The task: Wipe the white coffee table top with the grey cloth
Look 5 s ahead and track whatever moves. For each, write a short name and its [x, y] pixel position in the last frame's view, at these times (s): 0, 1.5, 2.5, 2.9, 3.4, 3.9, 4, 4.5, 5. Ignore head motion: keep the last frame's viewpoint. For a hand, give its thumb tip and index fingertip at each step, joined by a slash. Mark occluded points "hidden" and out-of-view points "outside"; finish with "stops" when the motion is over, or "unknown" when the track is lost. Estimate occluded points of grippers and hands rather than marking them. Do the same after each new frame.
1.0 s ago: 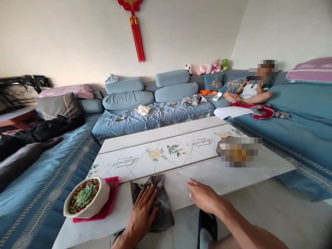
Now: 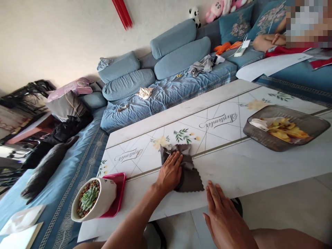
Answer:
grey cleaning cloth: [182, 168] [184, 173] [182, 191] [182, 181] [182, 185] [183, 190] [182, 197] [180, 196] [181, 193]
left hand: [179, 170]/[183, 158] [185, 172]/[183, 153] [174, 181]/[177, 170] [173, 167]/[177, 159] [174, 171]/[179, 164] [174, 172]/[179, 173] [175, 180]/[179, 180] [174, 175]/[178, 179] [174, 172]/[178, 175]
right hand: [207, 210]/[207, 187] [216, 204]/[205, 187] [210, 196]/[205, 189] [208, 197]/[206, 189] [204, 197]/[205, 192] [206, 199]/[205, 192] stops

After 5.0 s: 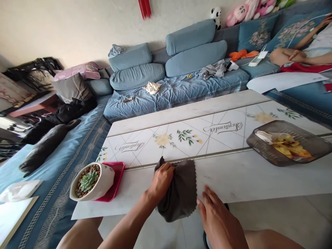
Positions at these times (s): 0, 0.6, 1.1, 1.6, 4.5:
grey cleaning cloth: [176, 190] [169, 196] [172, 189] [175, 155] [165, 188]
left hand: [172, 169]/[176, 172] [164, 173]/[169, 174] [162, 168]/[168, 166] [176, 138]/[175, 136] [161, 189]/[160, 174]
right hand: [199, 200]/[202, 192] [198, 202]/[201, 193] [199, 201]/[199, 196] [198, 198]/[200, 192] outside

